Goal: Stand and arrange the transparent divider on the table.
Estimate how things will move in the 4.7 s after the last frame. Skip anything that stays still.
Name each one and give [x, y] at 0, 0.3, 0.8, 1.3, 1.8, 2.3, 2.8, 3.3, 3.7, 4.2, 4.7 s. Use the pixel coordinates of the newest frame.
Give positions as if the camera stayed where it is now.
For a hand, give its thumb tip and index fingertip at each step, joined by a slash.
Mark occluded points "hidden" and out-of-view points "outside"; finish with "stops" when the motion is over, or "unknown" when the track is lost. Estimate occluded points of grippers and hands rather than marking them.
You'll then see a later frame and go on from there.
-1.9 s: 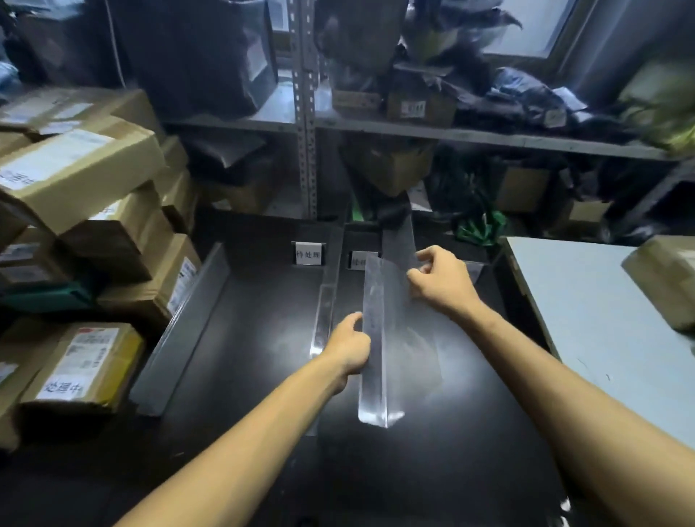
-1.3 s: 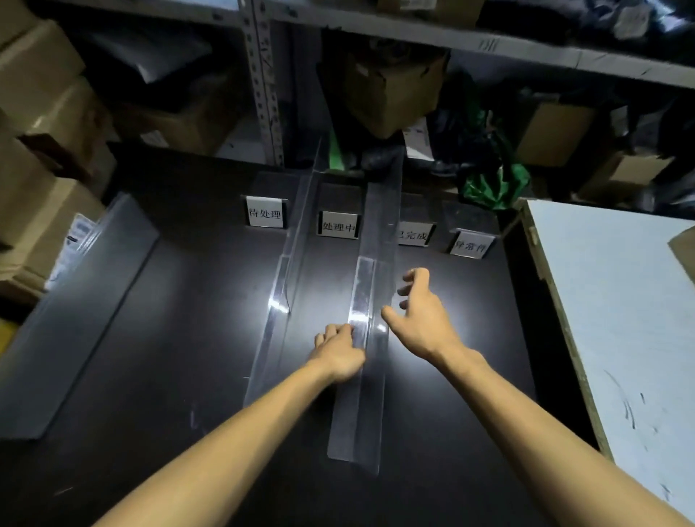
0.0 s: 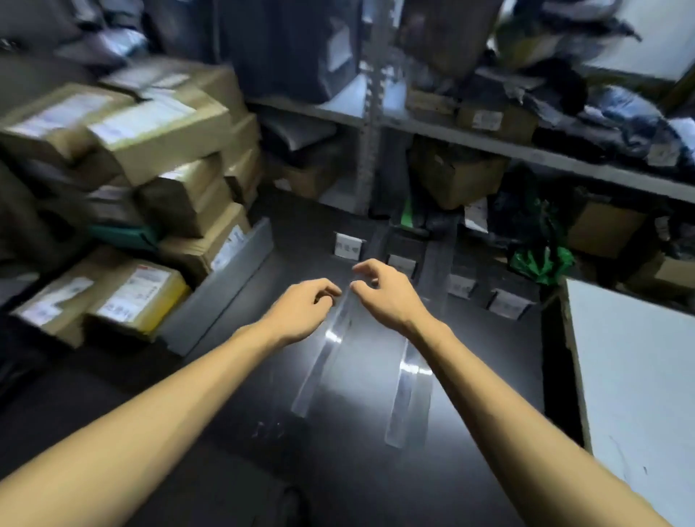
transparent plastic divider: [220, 289] [220, 289] [222, 281] [227, 290] [241, 245] [370, 299] [502, 335] [500, 312] [502, 305] [505, 304] [504, 300]
left hand: [326, 296]/[343, 291] [199, 278]/[219, 272] [206, 287]/[211, 262] [222, 265]/[232, 272] [240, 232]/[254, 228] [375, 291]/[393, 267] [506, 320]/[517, 299] [509, 297]/[506, 288] [515, 296]/[508, 296] [508, 296]/[508, 291] [509, 298]/[505, 285]
right hand: [353, 283]/[352, 270] [233, 273]/[235, 263] [214, 255]/[240, 255] [234, 254]/[247, 244] [246, 206]/[261, 199] [405, 257]/[423, 239] [543, 292]/[568, 261] [526, 280]/[538, 252] [518, 277]/[529, 254] [520, 277]/[529, 253] [518, 271]/[528, 247]

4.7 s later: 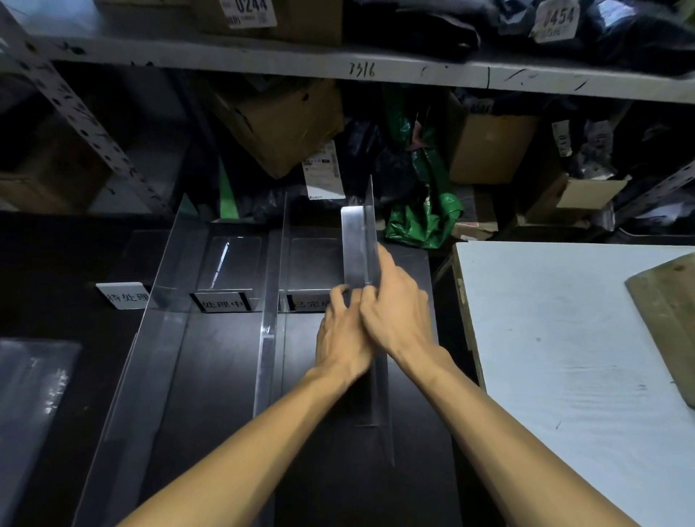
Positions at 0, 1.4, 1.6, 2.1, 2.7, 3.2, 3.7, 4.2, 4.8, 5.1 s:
transparent plastic divider: [367, 321] [358, 335] stops
transparent plastic divider: [29, 413] [29, 413] [29, 413] [29, 413] [51, 458] [4, 486] [158, 471] [374, 468] [374, 503] [375, 507]
left hand: [373, 316]/[365, 293] [236, 336]/[254, 325] outside/[39, 433] outside outside outside outside outside/[320, 498] [378, 516]/[376, 457] [377, 501]/[372, 442]
right hand: [371, 283]/[379, 233] [234, 284]/[227, 263] outside outside outside/[44, 452] outside outside/[64, 487] [375, 504]/[373, 436] [377, 482]/[403, 446] [391, 478]/[411, 430]

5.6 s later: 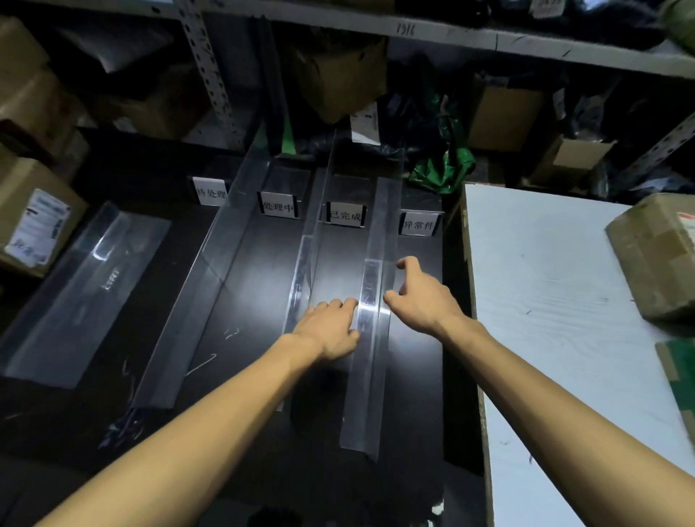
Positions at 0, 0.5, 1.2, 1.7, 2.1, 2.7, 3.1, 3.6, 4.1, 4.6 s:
transparent plastic divider: [85, 296] [85, 296] [85, 296] [94, 298] [72, 296] [92, 255] [259, 275] [475, 234] [473, 227] [461, 238]
left hand: [355, 328]/[354, 296] [345, 317]/[352, 286] outside/[7, 271] [56, 276]/[63, 268] [50, 264]/[49, 249] [89, 217]/[99, 172] [242, 232]/[258, 187] [452, 223]/[440, 236] [450, 240]/[446, 223] [449, 250]/[449, 240]
right hand: [386, 290]/[398, 261] [378, 280]/[387, 257] [43, 256]/[49, 260] [122, 272]/[159, 268] [117, 265]/[122, 257] [157, 200]/[146, 189] [332, 201]/[333, 179] [527, 176]/[529, 158] [497, 183]/[496, 170] [477, 199]/[476, 196]

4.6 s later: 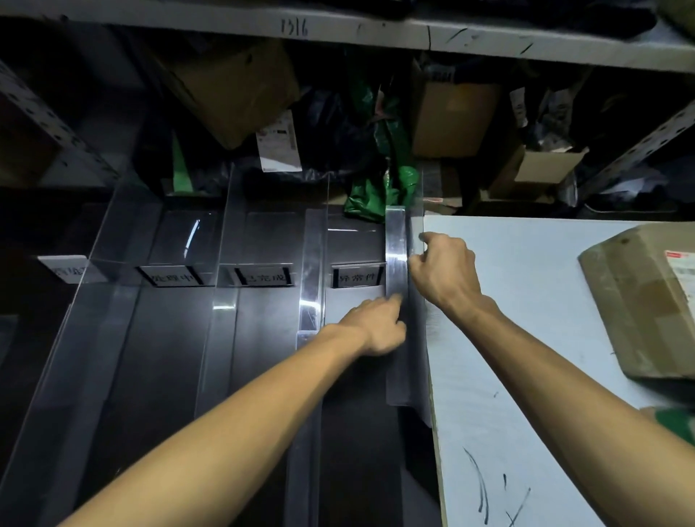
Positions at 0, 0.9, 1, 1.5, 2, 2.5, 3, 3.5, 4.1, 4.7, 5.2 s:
transparent plastic divider: [408, 310] [413, 315] [414, 315] [413, 318] [409, 353] stops
transparent plastic divider: outside outside outside outside outside outside outside outside [41, 514] outside [414, 501]
left hand: [395, 324]/[397, 298] [395, 325]/[403, 295] [394, 324]/[403, 291] [390, 310]/[390, 289] [170, 352]/[198, 329] outside outside outside outside outside [415, 513]/[423, 464]
right hand: [424, 254]/[424, 244] [422, 258]/[422, 258] [423, 257]/[422, 257] [417, 249]/[430, 235] [199, 296]/[213, 298] outside outside outside outside outside [442, 507]/[452, 474]

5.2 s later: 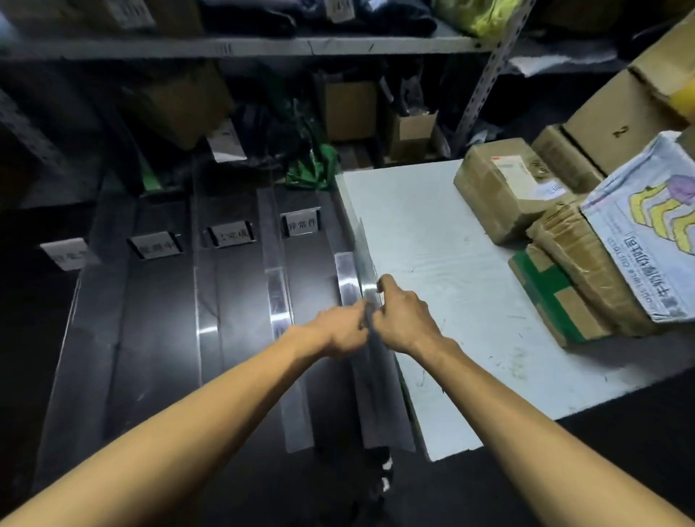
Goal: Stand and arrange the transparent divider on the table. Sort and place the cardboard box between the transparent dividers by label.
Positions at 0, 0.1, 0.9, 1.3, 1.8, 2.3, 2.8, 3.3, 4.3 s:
left hand: [363, 327]/[366, 308] [362, 328]/[367, 303] [362, 321]/[355, 280] [266, 320]/[268, 281] outside unknown
right hand: [374, 308]/[378, 293] [375, 313]/[379, 298] [380, 297]/[373, 278] [280, 288]/[274, 277] outside outside outside outside outside

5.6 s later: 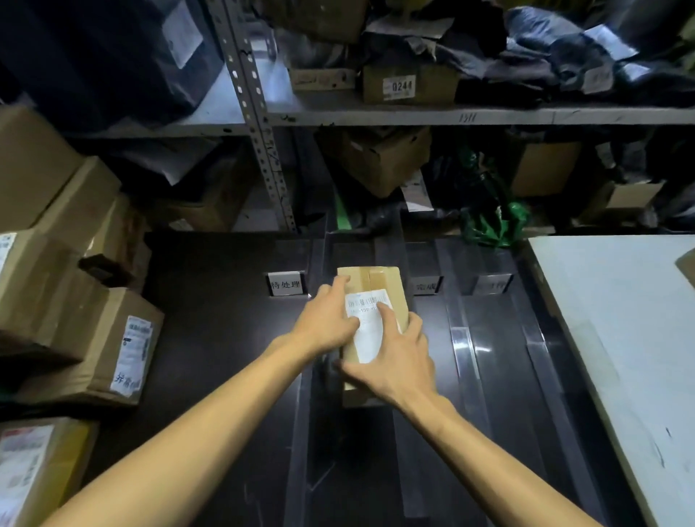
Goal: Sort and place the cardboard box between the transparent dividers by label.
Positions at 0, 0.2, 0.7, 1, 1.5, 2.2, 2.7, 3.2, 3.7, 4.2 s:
long cardboard box with white label: [371, 329] [365, 344] [357, 336] [357, 329] stops
small cardboard box with red-and-white label: [27, 283] [27, 283] [27, 283] [27, 283] [27, 283] [27, 283] [27, 283] [10, 286] [64, 285] [55, 284]
left hand: [353, 319]/[346, 277] [356, 340]/[354, 314] [362, 373]/[370, 333] [363, 365]/[376, 326] [353, 339]/[369, 315] [236, 311]/[256, 295] outside outside outside outside
right hand: [338, 353]/[381, 301] [338, 369]/[369, 325] [370, 393]/[372, 335] [372, 380]/[370, 328] [373, 356]/[367, 322] [284, 291]/[283, 298] outside/[1, 356] outside/[4, 252] outside outside

